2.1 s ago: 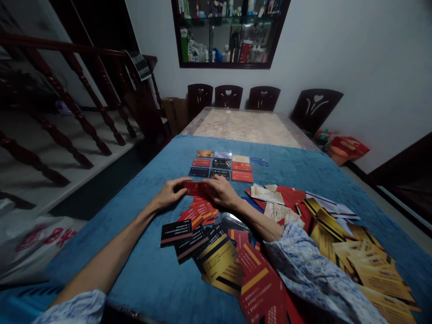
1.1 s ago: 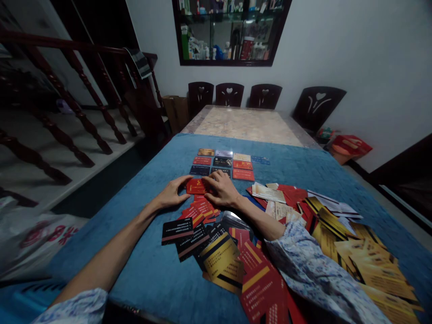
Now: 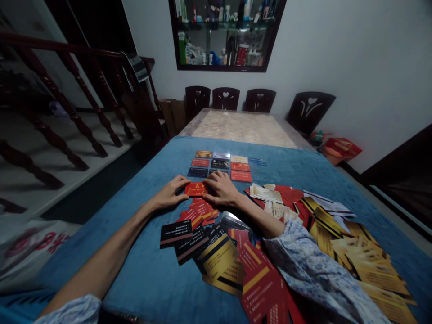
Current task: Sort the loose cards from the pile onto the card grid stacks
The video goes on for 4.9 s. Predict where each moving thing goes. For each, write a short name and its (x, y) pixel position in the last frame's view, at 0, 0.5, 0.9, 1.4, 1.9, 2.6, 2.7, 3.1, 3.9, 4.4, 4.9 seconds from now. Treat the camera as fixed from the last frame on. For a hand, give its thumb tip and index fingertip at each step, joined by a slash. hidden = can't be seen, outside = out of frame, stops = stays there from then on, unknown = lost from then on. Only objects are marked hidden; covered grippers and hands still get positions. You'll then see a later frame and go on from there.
red card with gold print: (196, 189) (200, 188) (214, 181) (235, 169) (242, 161) (245, 163) (245, 163) (244, 164) (243, 164) (247, 166) (247, 166)
left hand: (190, 196)/(193, 184) (192, 193)/(197, 183) (204, 187)/(209, 178) (222, 177)/(226, 168) (229, 167)/(230, 163) (230, 168)/(232, 167) (230, 169)/(231, 167) (229, 168)/(231, 168) (227, 166)/(231, 166) (231, 166)/(234, 164) (243, 177)/(246, 177)
right hand: (202, 198)/(202, 184) (206, 196)/(206, 183) (220, 189)/(221, 181) (238, 178)/(240, 173) (246, 169)/(246, 165) (246, 171)/(248, 167) (246, 172)/(247, 167) (248, 171)/(246, 168) (249, 170)/(246, 168) (255, 170)/(249, 165) (262, 177)/(257, 174)

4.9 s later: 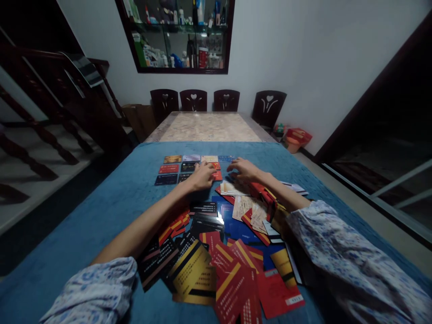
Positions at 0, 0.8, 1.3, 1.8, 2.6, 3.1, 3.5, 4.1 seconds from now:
left hand: (213, 178)/(217, 177) (227, 194)/(227, 198) (228, 196)/(228, 195) (227, 196)/(226, 198) (222, 185)/(228, 186) (219, 188)/(228, 180) (218, 190)/(227, 179) (220, 192)/(225, 179)
right hand: (232, 175)/(227, 173) (238, 195)/(236, 191) (238, 194)/(239, 197) (238, 196)/(238, 192) (243, 185)/(235, 182) (242, 186)/(233, 177) (240, 186)/(232, 177) (236, 192)/(231, 176)

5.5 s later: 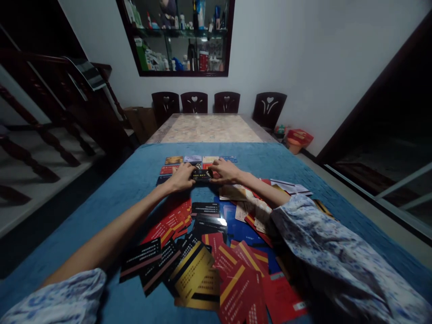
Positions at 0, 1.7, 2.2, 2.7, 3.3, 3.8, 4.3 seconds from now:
black card with pale gold back: (201, 175) (191, 166) stops
right hand: (210, 182)/(209, 173) (200, 172)/(199, 167) (200, 171)/(200, 167) (208, 172)/(206, 168) (224, 182)/(220, 178) (236, 197)/(235, 191) (236, 200)/(234, 196)

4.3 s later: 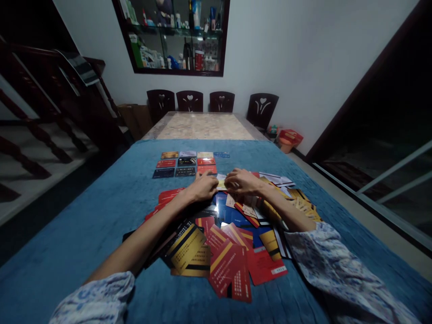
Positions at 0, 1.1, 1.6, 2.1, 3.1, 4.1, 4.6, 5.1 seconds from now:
black card with pale gold back: (221, 183) (219, 178) (218, 179) (218, 178) (215, 175) (194, 170) (189, 163) (187, 161)
left hand: (216, 191)/(216, 192) (209, 178)/(215, 179) (208, 178)/(216, 173) (207, 182)/(215, 173) (207, 184)/(212, 170) (188, 177)/(192, 166) (182, 170)/(186, 161) (181, 167)/(185, 162)
right hand: (228, 191)/(225, 188) (227, 177)/(226, 180) (227, 176)/(223, 174) (228, 177)/(222, 172) (224, 182)/(220, 170) (202, 176)/(200, 166) (197, 170)/(196, 162) (194, 167)/(193, 160)

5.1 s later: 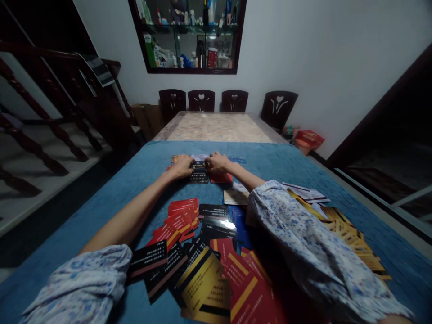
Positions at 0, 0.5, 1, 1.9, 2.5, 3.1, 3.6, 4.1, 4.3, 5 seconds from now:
gold card with black stripe: (205, 285) (205, 285) (205, 285) (205, 285) (205, 285) (205, 285) (206, 283) (206, 280) (203, 267) (195, 235)
bunch of red and black cards: (211, 265) (211, 265) (211, 265) (211, 265) (211, 265) (211, 265) (217, 265) (216, 261) (211, 233) (210, 226)
left hand: (192, 171)/(196, 165) (191, 171)/(195, 165) (191, 170)/(194, 165) (197, 192)/(203, 187) (203, 222)/(212, 217) (214, 265)/(224, 258) outside (199, 302)/(226, 300) (202, 258)/(219, 247) (210, 205)/(208, 203)
right hand: (207, 171)/(206, 164) (206, 171)/(206, 166) (208, 171)/(205, 164) (208, 193)/(202, 187) (217, 220)/(212, 215) (226, 255)/(222, 250) outside (241, 319)/(221, 295) (222, 254)/(208, 243) (210, 200)/(211, 197)

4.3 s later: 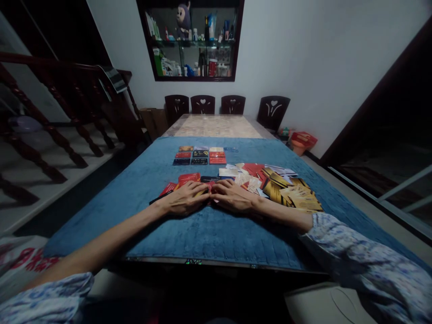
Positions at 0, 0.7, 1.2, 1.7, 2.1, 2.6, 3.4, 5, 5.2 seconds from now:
gold card with black stripe: (203, 204) (198, 187) (195, 177) (193, 177) (193, 174) (196, 172) stops
bunch of red and black cards: (209, 190) (208, 193) (206, 180) (202, 180) (196, 184) (198, 184) (204, 187) stops
left hand: (202, 203)/(214, 197) (209, 177)/(207, 177) (178, 218)/(193, 202) (177, 208)/(191, 195) (186, 189)/(194, 176) (188, 177)/(192, 178) (201, 174)/(196, 175) (195, 173)/(197, 177) (193, 170)/(193, 176)
right hand: (215, 202)/(207, 198) (209, 174)/(210, 174) (209, 218)/(195, 200) (198, 209)/(189, 191) (197, 194)/(192, 176) (199, 182)/(197, 178) (204, 174)/(193, 170) (206, 172)/(204, 174) (205, 168)/(204, 172)

